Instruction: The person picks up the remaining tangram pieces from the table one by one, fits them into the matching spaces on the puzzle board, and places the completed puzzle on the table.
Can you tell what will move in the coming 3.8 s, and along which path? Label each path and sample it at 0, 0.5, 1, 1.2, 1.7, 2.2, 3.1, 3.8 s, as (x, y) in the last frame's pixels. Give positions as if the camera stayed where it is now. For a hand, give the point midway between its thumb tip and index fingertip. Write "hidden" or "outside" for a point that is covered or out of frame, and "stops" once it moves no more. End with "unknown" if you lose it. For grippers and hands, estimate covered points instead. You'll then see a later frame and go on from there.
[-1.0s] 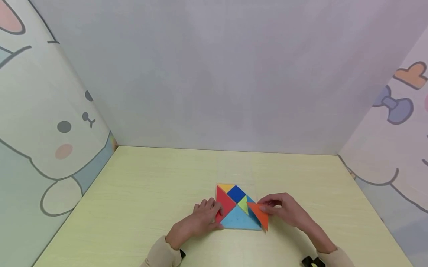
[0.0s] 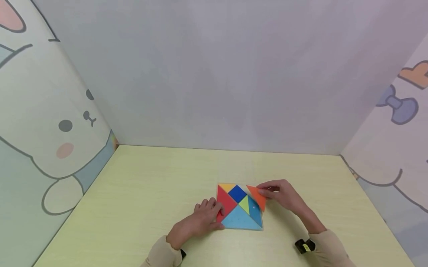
orange triangular tangram piece: (259, 196) (258, 192) (257, 190) (256, 190) (255, 191) (252, 191) stops
right hand: (260, 193) (259, 190) (258, 187) (257, 187) (255, 187) stops

